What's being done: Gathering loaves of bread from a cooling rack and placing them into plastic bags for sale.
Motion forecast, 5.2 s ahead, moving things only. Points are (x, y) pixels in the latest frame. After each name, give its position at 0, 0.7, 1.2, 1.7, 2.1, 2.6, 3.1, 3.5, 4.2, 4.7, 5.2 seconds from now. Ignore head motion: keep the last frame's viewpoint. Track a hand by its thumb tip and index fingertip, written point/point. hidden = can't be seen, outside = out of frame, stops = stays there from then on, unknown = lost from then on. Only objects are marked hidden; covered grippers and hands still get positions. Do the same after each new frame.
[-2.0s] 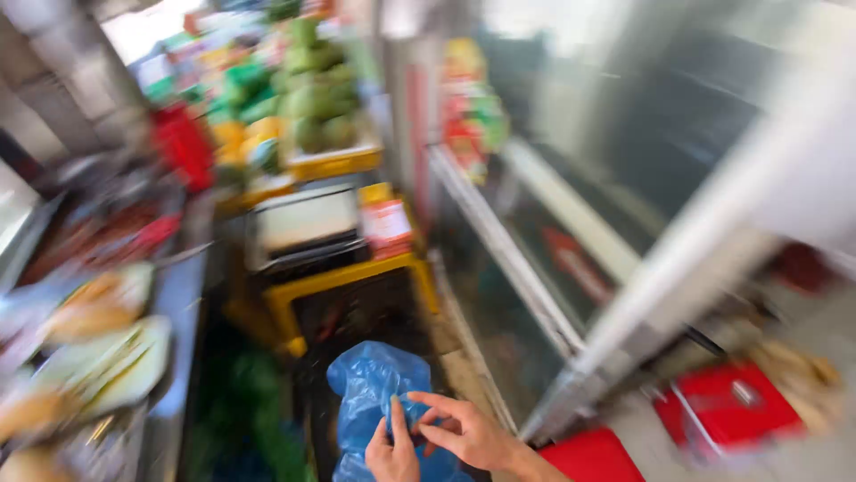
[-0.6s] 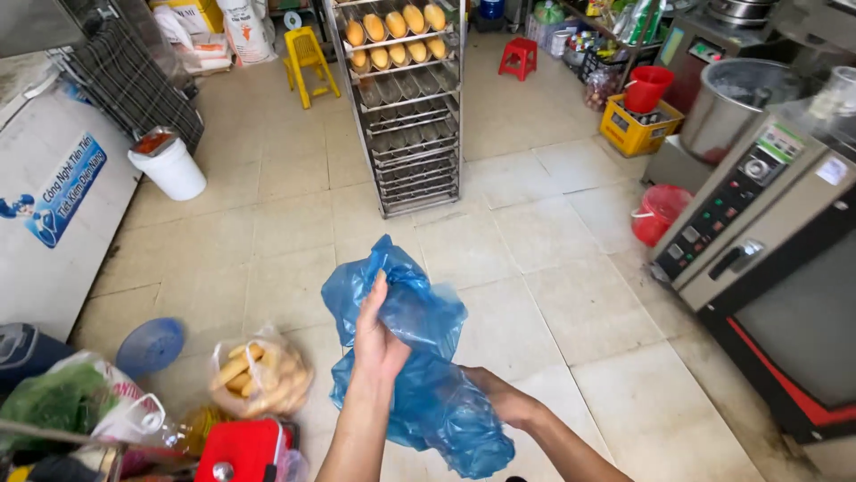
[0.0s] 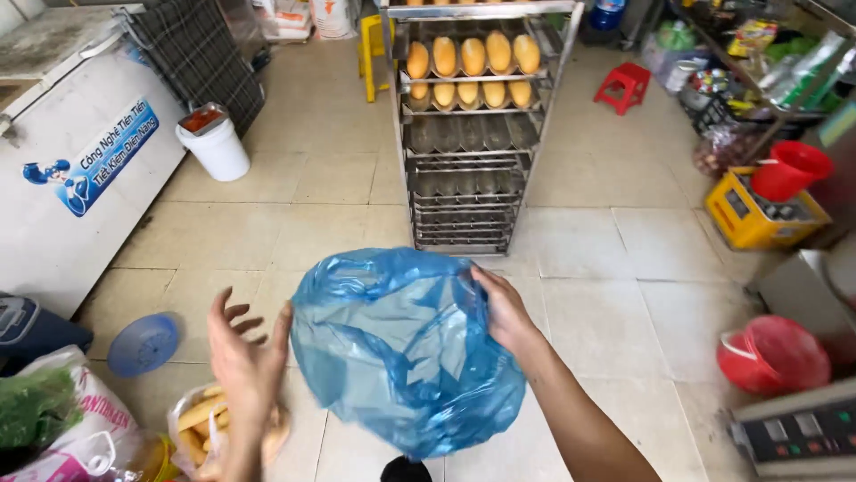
blue plastic bag: (405, 351) (410, 196) (413, 209) (395, 191) (371, 213) (386, 229) (383, 191) (367, 149) (386, 146) (383, 131) (372, 144)
perforated metal baguette tray: (471, 103) (471, 103) (471, 103) (471, 103) (455, 131) stops
bread loaf: (520, 92) (520, 92) (520, 92) (520, 92) (520, 92) (520, 127) (521, 109) (399, 108) hidden hidden hidden
bread loaf: (495, 92) (495, 92) (495, 92) (495, 92) (495, 92) (495, 92) (495, 92) (495, 92) (498, 122) hidden hidden
bread loaf: (468, 92) (468, 92) (468, 92) (468, 92) (468, 92) (468, 92) (468, 92) (468, 92) (468, 92) (454, 125) (447, 121)
left hand: (300, 315)/(251, 293) (378, 196)/(338, 175) (381, 196)/(368, 184) (329, 198)/(331, 195) (350, 219)/(347, 227) (362, 192)/(375, 203) (364, 160)/(370, 181) (352, 110)/(385, 134) (338, 111)/(366, 131) (327, 96)/(366, 118) (321, 112)/(355, 132)
right hand: (475, 269)/(461, 270) (440, 150)/(431, 153) (413, 165)/(407, 170) (456, 132)/(453, 140) (473, 160)/(471, 165) (521, 156)/(537, 150) (516, 145)/(545, 131) (424, 166)/(428, 145) (497, 132)/(509, 132) (435, 145)/(447, 129) (450, 125)/(463, 117)

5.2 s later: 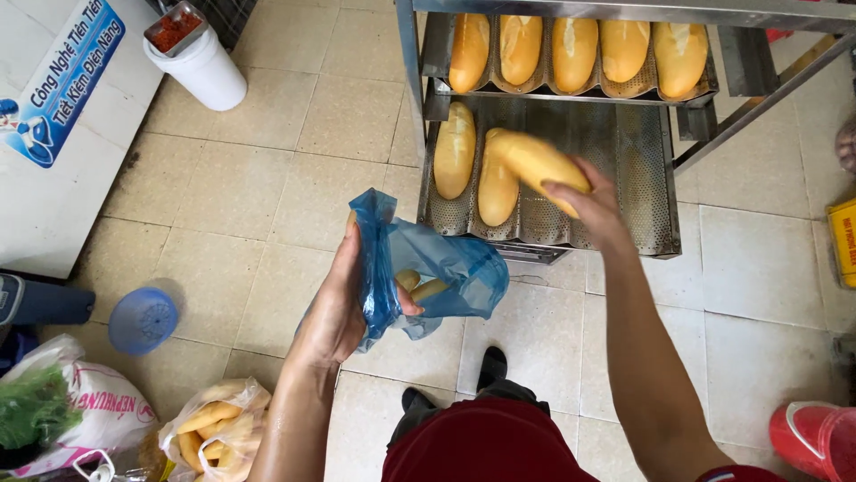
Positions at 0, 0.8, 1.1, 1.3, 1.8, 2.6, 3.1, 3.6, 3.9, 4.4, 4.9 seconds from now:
blue plastic bag: (421, 274) (410, 280) (403, 273) (399, 276) (382, 276) (380, 276) (375, 271) (382, 270) (387, 280) (376, 274) (379, 266)
bread loaf: (498, 183) (505, 166) (429, 273) hidden hidden hidden hidden hidden hidden hidden hidden
bread loaf: (468, 51) (468, 51) (468, 51) (468, 51) (468, 51) (475, 39) (471, 39) (480, 46) (495, 86) (429, 281) hidden
bread loaf: (520, 47) (520, 47) (520, 47) (520, 47) (520, 47) (522, 24) (520, 31) (528, 39) (534, 60) (397, 250) hidden
left hand: (343, 228)/(396, 231) (314, 228)/(372, 220) (315, 224)/(371, 212) (307, 237)/(348, 221) (285, 238)/(328, 213) (262, 244)/(318, 223) (264, 232)/(318, 217) (276, 230)/(327, 217) (288, 234)/(341, 223) (290, 227)/(354, 225) (224, 244)/(310, 201)
right hand: (544, 186)/(565, 158) (494, 189)/(524, 153) (444, 253)/(426, 219) (440, 162)/(475, 132) (466, 172)/(479, 135) (449, 68)/(501, 18) (457, 74)/(491, 39) (469, 93)/(503, 74) (521, 106)/(539, 100) (465, 276)/(458, 253) (466, 142)/(467, 123)

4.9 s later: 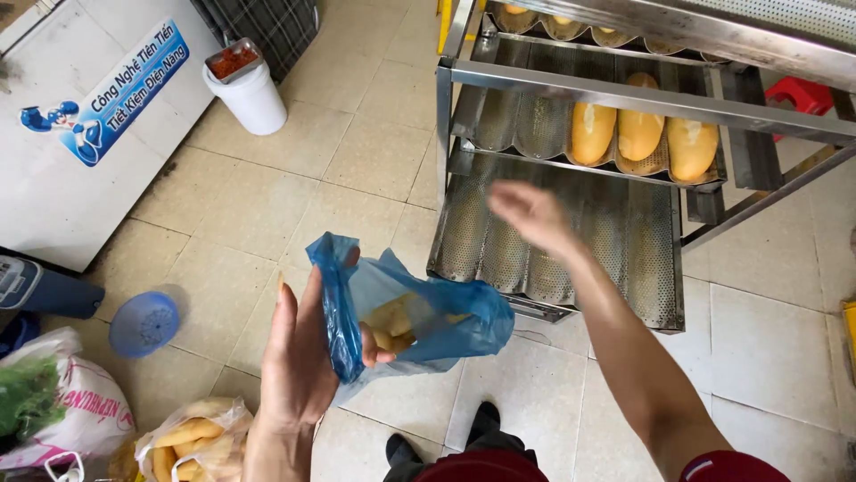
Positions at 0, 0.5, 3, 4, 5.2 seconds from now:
blue plastic bag: (408, 319) (398, 315) (360, 412) (456, 334) (427, 351)
perforated metal baguette tray: (559, 238) (559, 238) hidden (587, 213) (605, 180)
bread loaf: (591, 131) (574, 122) hidden hidden hidden
left hand: (276, 285)/(351, 251) (283, 277)/(344, 247) (337, 327)/(343, 274) (359, 305)/(390, 277) (336, 334)/(364, 338)
right hand: (493, 206)/(494, 188) (565, 138)/(600, 105) (222, 404)/(184, 390) (576, 252)/(563, 253) (568, 342)/(557, 347)

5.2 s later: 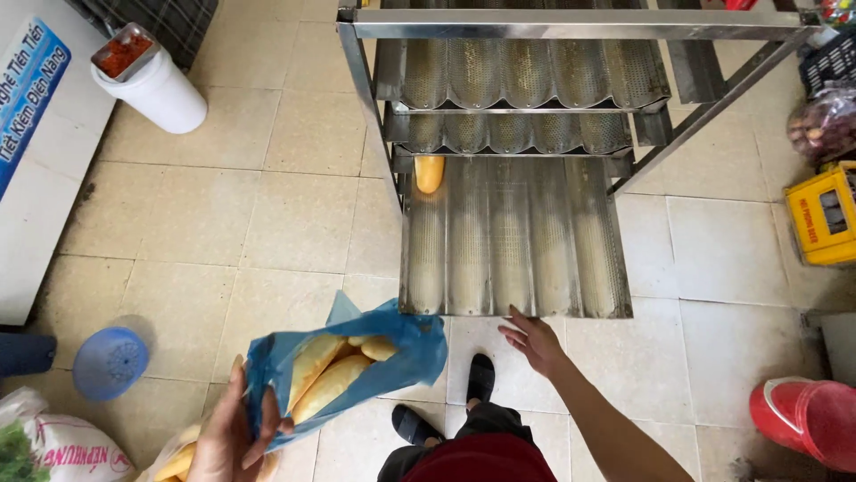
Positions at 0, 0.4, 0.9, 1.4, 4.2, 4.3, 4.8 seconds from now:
blue plastic bag: (348, 364) (328, 386) (297, 397) (304, 376) hidden (374, 315) (401, 344)
perforated metal baguette tray: hidden hidden hidden outside outside (541, 9) (542, 110)
left hand: (231, 373)/(274, 365) (214, 387)/(244, 405) (180, 440)/(191, 412) (203, 402)/(222, 381) unknown
right hand: (515, 308)/(508, 313) (504, 324)/(501, 340) (427, 169)/(458, 163) (411, 181)/(453, 166) (541, 7)/(534, 12) (543, 56)/(539, 59) (573, 212)/(559, 214)

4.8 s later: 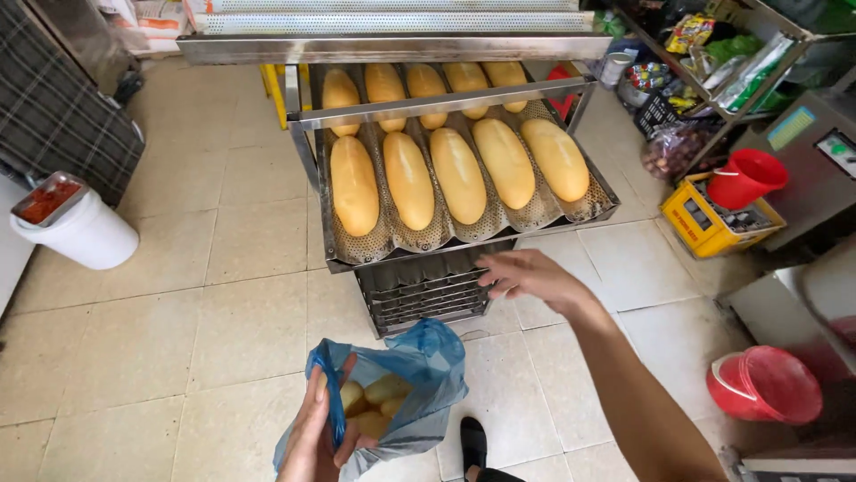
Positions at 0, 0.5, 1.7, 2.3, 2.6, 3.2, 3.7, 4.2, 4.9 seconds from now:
blue plastic bag: (381, 399) (401, 380) (413, 361) (386, 361) (380, 364) (328, 391) (303, 399) (293, 412) (322, 422)
bread loaf: (555, 159) (536, 140) hidden hidden hidden hidden hidden hidden hidden
bread loaf: (504, 163) (504, 163) (463, 272) hidden hidden hidden hidden hidden hidden
bread loaf: (457, 175) (457, 175) (457, 175) (463, 183) (393, 335) hidden hidden hidden hidden
bread loaf: (408, 179) (408, 179) (408, 179) (408, 179) (408, 179) (385, 242) hidden hidden hidden
bread loaf: (353, 185) (353, 185) (353, 185) (353, 185) (353, 185) (353, 185) (338, 175) (346, 205) (368, 356)
left hand: (317, 381)/(325, 354) (338, 345)/(354, 312) (344, 291)/(376, 253) (300, 298)/(344, 255) (270, 297)/(323, 249) (237, 320)/(283, 270) (189, 350)/(242, 289) (192, 341)/(238, 290) (235, 337)/(294, 282)
right hand: (496, 247)/(487, 253) (530, 173)/(566, 146) (511, 269)/(483, 205) (478, 207)/(476, 155) (417, 257)/(403, 212) (434, 231)/(418, 185) (324, 203)/(357, 148) (342, 225)/(340, 193) (349, 331)/(323, 312)

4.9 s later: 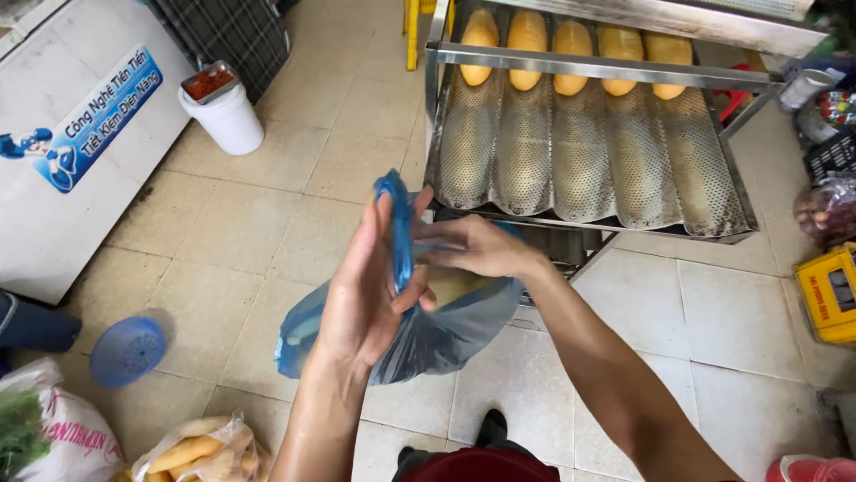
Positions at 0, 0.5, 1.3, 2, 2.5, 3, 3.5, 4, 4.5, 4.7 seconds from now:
blue plastic bag: (408, 315) (453, 335) (501, 324) (451, 380) (448, 369) (427, 386) (429, 363) (440, 387) (422, 375) (422, 371)
perforated metal baguette tray: (586, 134) (582, 134) (583, 187) (560, 215) (549, 223) (558, 221) (574, 208) stops
bread loaf: (669, 66) (669, 66) (669, 66) (695, 164) (673, 188) (712, 277) (709, 250) stops
bread loaf: (619, 59) (619, 59) (619, 59) (622, 133) (631, 146) (634, 247) (626, 301) stops
bread loaf: (571, 58) (571, 58) (571, 58) (571, 58) (571, 58) (571, 58) (572, 145) (568, 154) (572, 147) (573, 165)
bread loaf: (526, 50) (526, 50) (526, 50) (526, 50) (526, 50) (526, 50) (527, 131) (522, 129) (531, 124) (524, 129)
left hand: (363, 214)/(412, 189) (487, 276)/(463, 259) (558, 284)/(546, 300) (538, 359)/(530, 349) (536, 360)/(525, 353) (547, 361)/(531, 351) (554, 358)/(522, 334) (566, 369)/(549, 357) (560, 358)/(537, 331) (560, 354)/(539, 339)
right hand: (435, 258)/(415, 236) (563, 241)/(536, 207) (626, 146)/(652, 113) (601, 144)/(644, 125) (621, 155)/(660, 134) (598, 209)/(647, 170) (513, 92)/(540, 96) (498, 111)/(545, 94) (524, 107)/(535, 102) (510, 113)/(543, 107)

